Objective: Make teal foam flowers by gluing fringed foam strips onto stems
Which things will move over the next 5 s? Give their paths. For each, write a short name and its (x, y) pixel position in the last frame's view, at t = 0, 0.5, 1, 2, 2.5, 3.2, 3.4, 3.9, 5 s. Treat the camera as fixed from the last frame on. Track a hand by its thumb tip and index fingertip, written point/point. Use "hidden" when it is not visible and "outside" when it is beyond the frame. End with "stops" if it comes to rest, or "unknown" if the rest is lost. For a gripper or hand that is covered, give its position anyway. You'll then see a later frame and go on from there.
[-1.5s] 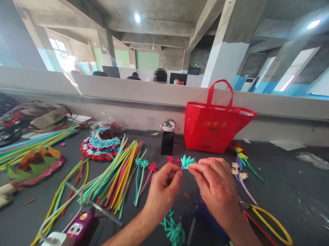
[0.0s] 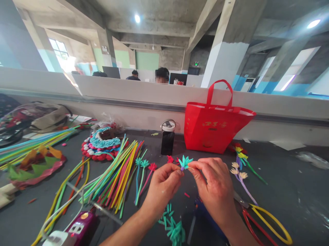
left hand: (184, 170)/(181, 178) (184, 170)/(182, 177) (183, 169)/(182, 176) (182, 170)/(179, 177) (178, 176)/(180, 181) (180, 170)/(178, 178) stops

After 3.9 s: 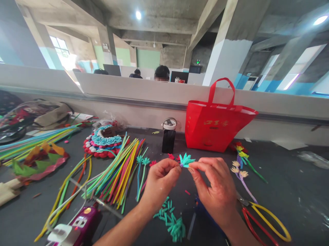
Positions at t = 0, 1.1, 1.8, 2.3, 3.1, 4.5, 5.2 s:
teal flower on a purple stem: (186, 161) (186, 162) (182, 159) (187, 164) (185, 163) (172, 149) (174, 149)
left hand: (183, 167)/(181, 173) (183, 168)/(181, 173) (177, 164)/(177, 170) (183, 169)/(180, 179) (183, 168)/(180, 178) (170, 156)/(168, 162) (169, 156)/(170, 164)
right hand: (192, 168)/(192, 168) (193, 167)/(193, 167) (201, 169)/(199, 163) (193, 168)/(189, 157) (192, 165)/(190, 164) (178, 187)/(172, 184) (169, 196)/(166, 201)

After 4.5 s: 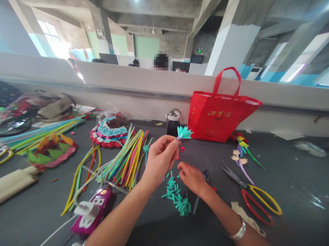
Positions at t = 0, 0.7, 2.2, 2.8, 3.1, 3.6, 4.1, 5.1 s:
teal flower on a purple stem: (183, 135) (184, 135) (194, 146) (194, 147) (193, 146) (192, 146) (191, 145) (172, 165)
left hand: (182, 140)/(179, 146) (180, 141)/(180, 148) (191, 150)/(188, 159) (192, 152)/(189, 160) (191, 152)/(189, 160) (192, 152)/(190, 159) (191, 151)/(189, 159) (170, 172)/(172, 179)
right hand: (183, 172)/(178, 170) (176, 179)/(173, 184) (200, 151)/(198, 150) (201, 149)/(200, 151) (201, 149)/(200, 151) (200, 148)/(200, 151) (199, 147)/(198, 150) (196, 167)/(194, 168)

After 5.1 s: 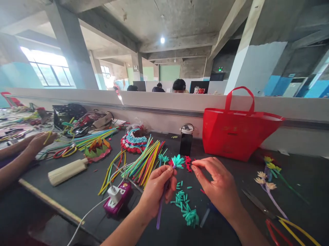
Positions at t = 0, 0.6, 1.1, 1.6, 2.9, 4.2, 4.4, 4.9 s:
teal flower on a purple stem: (177, 163) (185, 181) (184, 177) (172, 157) (175, 161) (180, 163) (182, 164) (183, 165)
left hand: (175, 167)/(176, 175) (182, 187)/(182, 199) (183, 184)/(181, 196) (173, 161)/(172, 166) (174, 164)/(175, 168) (180, 169)/(178, 173) (180, 169)/(178, 175) (181, 170)/(179, 177)
right hand: (195, 167)/(194, 167) (193, 184)/(185, 180) (192, 181)/(187, 178) (187, 176)/(184, 176) (193, 172)/(189, 175) (194, 167)/(190, 161) (191, 169)/(187, 162) (188, 168)/(185, 165)

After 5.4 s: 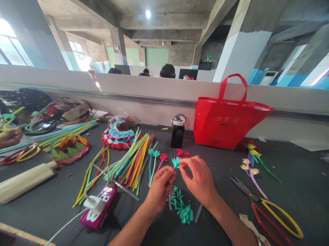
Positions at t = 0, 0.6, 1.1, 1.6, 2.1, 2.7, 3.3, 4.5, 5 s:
teal flower on a purple stem: (176, 163) (177, 164) (176, 165) (175, 165) (176, 165) (176, 166) (175, 165) (183, 171) (185, 170)
left hand: (175, 170)/(173, 176) (176, 170)/(172, 177) (176, 171)/(173, 177) (176, 173)/(173, 178) (174, 172)/(173, 177) (176, 173)/(174, 178) (174, 171)/(173, 176) (180, 179)/(181, 187) (186, 181)/(185, 185)
right hand: (184, 166)/(180, 166) (183, 167)/(180, 166) (184, 167)/(180, 167) (184, 167)/(182, 167) (183, 168)/(182, 167) (183, 168)/(183, 167) (187, 166)/(187, 165) (197, 179)/(194, 179) (195, 183)/(193, 176)

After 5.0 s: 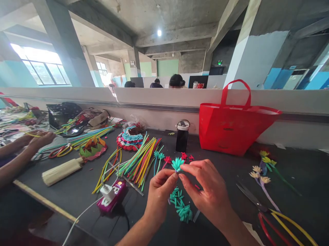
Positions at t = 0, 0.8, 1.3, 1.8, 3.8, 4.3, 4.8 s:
teal flower on a purple stem: (177, 165) (179, 166) (180, 168) (180, 167) (152, 160) (158, 163) (137, 151)
left hand: (178, 175)/(179, 179) (179, 176)/(179, 179) (177, 177)/(180, 178) (176, 179)/(180, 179) (156, 169)/(157, 170) (162, 172)/(161, 171) (143, 158)/(143, 159)
right hand: (185, 175)/(181, 169) (185, 172)/(184, 173) (184, 175)/(184, 169) (186, 172)/(184, 174) (160, 243)/(147, 233) (160, 178)/(161, 185) outside

